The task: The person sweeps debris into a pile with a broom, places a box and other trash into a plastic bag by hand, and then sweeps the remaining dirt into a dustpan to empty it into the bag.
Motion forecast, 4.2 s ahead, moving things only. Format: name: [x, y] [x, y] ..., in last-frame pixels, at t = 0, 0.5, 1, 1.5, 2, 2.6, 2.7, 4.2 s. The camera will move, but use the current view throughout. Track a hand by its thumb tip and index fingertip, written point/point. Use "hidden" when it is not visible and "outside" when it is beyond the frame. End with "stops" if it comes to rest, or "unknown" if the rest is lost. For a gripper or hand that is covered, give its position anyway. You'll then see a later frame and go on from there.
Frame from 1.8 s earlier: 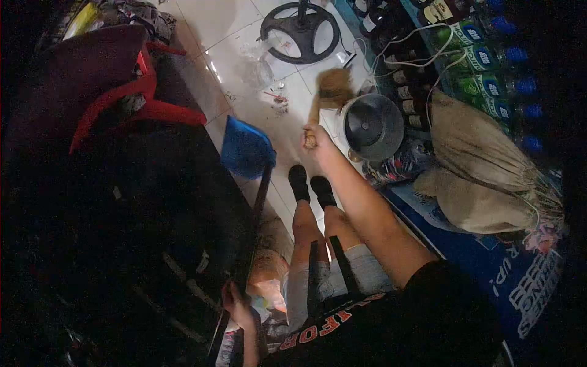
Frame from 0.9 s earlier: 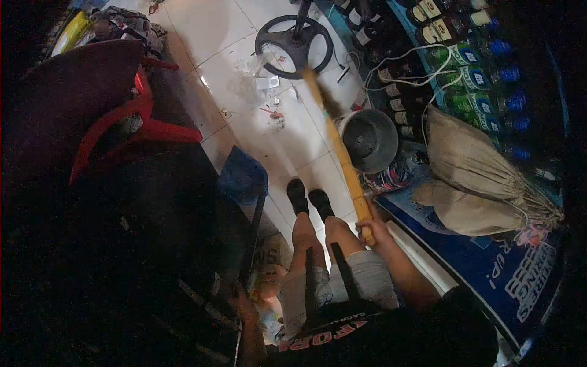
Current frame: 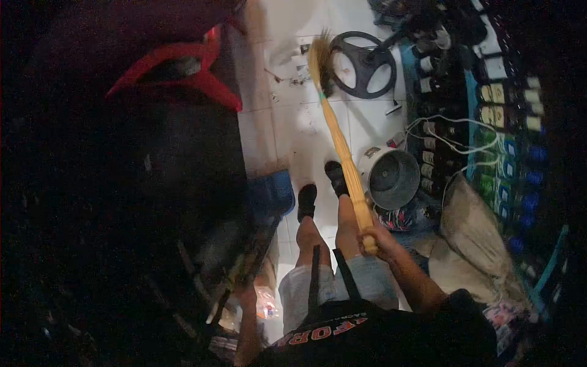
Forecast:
straw broom with yellow handle: [336, 133] [301, 169] [278, 225] [303, 101] [331, 126] [296, 163] [292, 210] [360, 151]
blue long-handled dustpan: [271, 197] [282, 219] [311, 242] [299, 239] [302, 230] [300, 229] [303, 230] [255, 73]
left hand: [250, 279]/[240, 276] [294, 303]/[288, 302] [323, 310]/[321, 311] [314, 307]/[313, 307] [306, 300]/[304, 301] [312, 302]/[309, 302] [312, 302]/[310, 302] [243, 149]/[241, 149]
right hand: [362, 234]/[362, 213] [383, 214]/[368, 193] [311, 215]/[313, 220] [353, 128]/[351, 122] [380, 134]/[380, 136] [364, 183]/[359, 188] [347, 213]/[346, 219] [389, 179]/[381, 184]

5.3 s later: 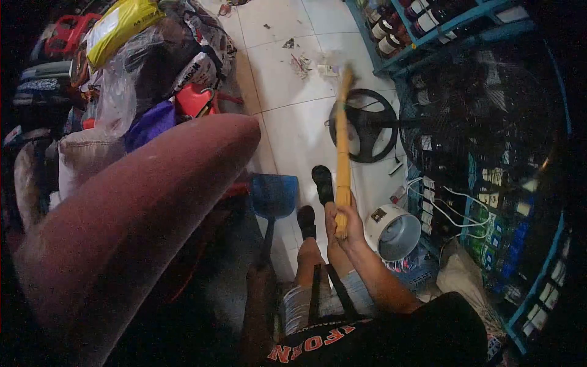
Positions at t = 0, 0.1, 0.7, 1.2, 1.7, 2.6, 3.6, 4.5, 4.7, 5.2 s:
straw broom with yellow handle: [342, 138] [346, 126] [345, 76] [309, 7] [346, 39] outside outside outside outside outside
blue long-handled dustpan: [273, 199] [275, 194] [274, 97] [278, 67] [265, 19] outside outside outside outside outside
crumpled clear plastic scrap: [328, 64] [328, 64] [328, 64] [328, 64] [328, 64] [328, 64] [328, 64] outside hidden hidden
left hand: [264, 262]/[262, 259] [264, 259]/[262, 255] [291, 204]/[284, 199] [306, 132]/[299, 129] [284, 58]/[282, 58] outside outside outside outside outside
right hand: [341, 205]/[347, 188] [340, 164]/[340, 158] [329, 111]/[328, 115] [310, 30]/[309, 34] [333, 50]/[333, 54] [307, 5]/[307, 7] [328, 6]/[331, 2] outside outside [328, 2]/[327, 5]

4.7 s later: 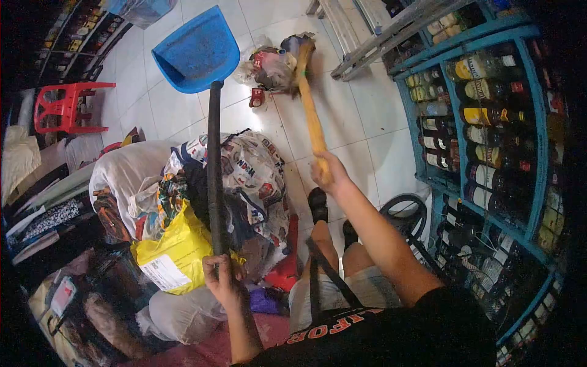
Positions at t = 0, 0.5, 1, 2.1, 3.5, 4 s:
straw broom with yellow handle: [307, 103] [412, 175] [353, 130] [321, 51] [132, 35] [107, 19]
blue long-handled dustpan: [199, 55] [220, 55] [220, 41] [154, 25] [79, 66] [86, 60]
pile of wrappers and paper trash: [271, 70] [279, 61] [279, 61] [265, 37] [271, 57] [271, 57]
left hand: [225, 260]/[223, 262] [230, 247]/[227, 249] [239, 244]/[235, 245] [228, 182]/[223, 187] [75, 115]/[75, 118] [77, 91]/[76, 93]
right hand: [318, 151]/[317, 158] [405, 208]/[404, 212] [365, 190]/[372, 169] [386, 77]/[373, 66] [158, 12]/[166, 20] [108, 20]/[115, 22]

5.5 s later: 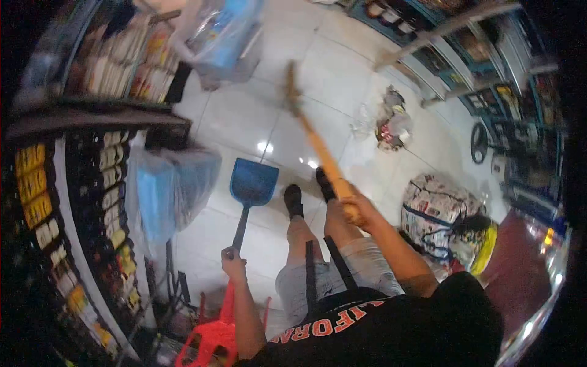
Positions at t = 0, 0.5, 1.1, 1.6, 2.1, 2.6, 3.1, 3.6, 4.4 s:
straw broom with yellow handle: [312, 136] [371, 152] [455, 151] [423, 146] [423, 165] [419, 170] [406, 168] [427, 193] [371, 175]
blue long-handled dustpan: [253, 184] [320, 169] [427, 134] [437, 134] [432, 137] [417, 139] [413, 139] [376, 136] [245, 148]
pile of wrappers and paper trash: [392, 128] [392, 128] [392, 128] [387, 127] [387, 127] [358, 134] [351, 134] [342, 134] [265, 126]
dark blue rag: [393, 99] [393, 99] [393, 99] [393, 99] [382, 91] [373, 89] stops
left hand: [235, 250]/[233, 248] [280, 224]/[275, 220] [413, 121]/[410, 118] [429, 117]/[426, 115] [421, 121]/[417, 119] [399, 132]/[396, 130] [394, 133]/[390, 131] [343, 213]/[331, 204] [273, 274]/[265, 265]
right hand: [343, 199]/[344, 184] [387, 197]/[382, 192] [472, 214]/[473, 205] [423, 184]/[426, 176] [439, 227]/[446, 213] [428, 199]/[425, 198] [438, 230]/[441, 213] [434, 236]/[437, 227] [391, 183]/[384, 187]

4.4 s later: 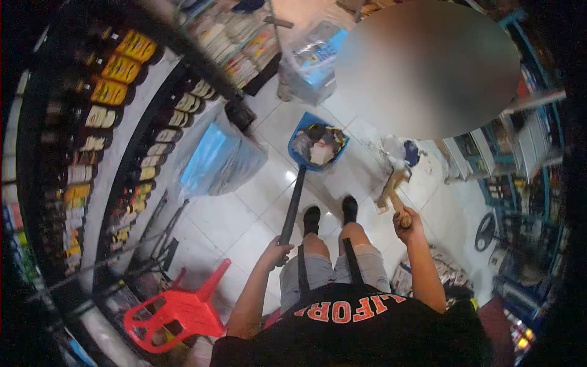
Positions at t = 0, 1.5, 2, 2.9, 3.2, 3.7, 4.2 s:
straw broom with yellow handle: [394, 195] [222, 169] stops
blue long-handled dustpan: [316, 145] [268, 153] [255, 133] [183, 134] [172, 146] [161, 161] [156, 178]
pile of wrappers and paper trash: [319, 145] [285, 164] [282, 139] [221, 105] [210, 114] [201, 127] [207, 134]
clear plastic bag lining a blue box: [218, 158] [218, 158] [218, 158] [195, 174] [200, 175] [196, 183] [194, 186]
left hand: [293, 247]/[288, 240] [281, 200]/[292, 206] [283, 137]/[288, 132] [199, 180]/[191, 178] [210, 187]/[208, 186] [213, 201]/[211, 202] [197, 190]/[196, 191]
right hand: [406, 206]/[400, 208] [314, 197]/[300, 177] [310, 103]/[314, 100] [123, 1]/[125, 0] [104, 49]/[110, 36] [103, 78]/[108, 81] [116, 130]/[127, 120]

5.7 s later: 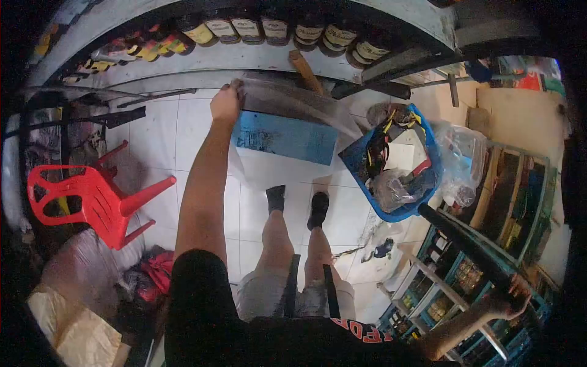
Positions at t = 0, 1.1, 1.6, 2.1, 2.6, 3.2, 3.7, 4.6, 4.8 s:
blue long-handled dustpan: [396, 165] [312, 189] [356, 210] [427, 181] [426, 212] [411, 221] [440, 246] [458, 212] [454, 208]
pile of wrappers and paper trash: [400, 158] [314, 177] [358, 197] [435, 172] [433, 208] [416, 219] [443, 245] [460, 211] [456, 208]
clear plastic bag lining a blue box: [286, 136] [288, 161] [302, 144] [279, 117] [247, 106] [243, 100] stops
left hand: [242, 93]/[237, 78] [258, 145]/[260, 134] [258, 150]/[261, 143] [246, 48]/[239, 51] [233, 52]/[226, 46] [237, 151]/[211, 133] [371, 210]/[372, 191] [467, 168]/[467, 166] [470, 162]/[470, 160]
right hand: [527, 294]/[519, 297] [548, 201]/[538, 192] [552, 193]/[537, 198] [521, 331]/[518, 328] [484, 334]/[478, 333] [454, 301]/[453, 300] [451, 306]/[449, 309] [459, 252]/[459, 254] [456, 243]/[456, 245]

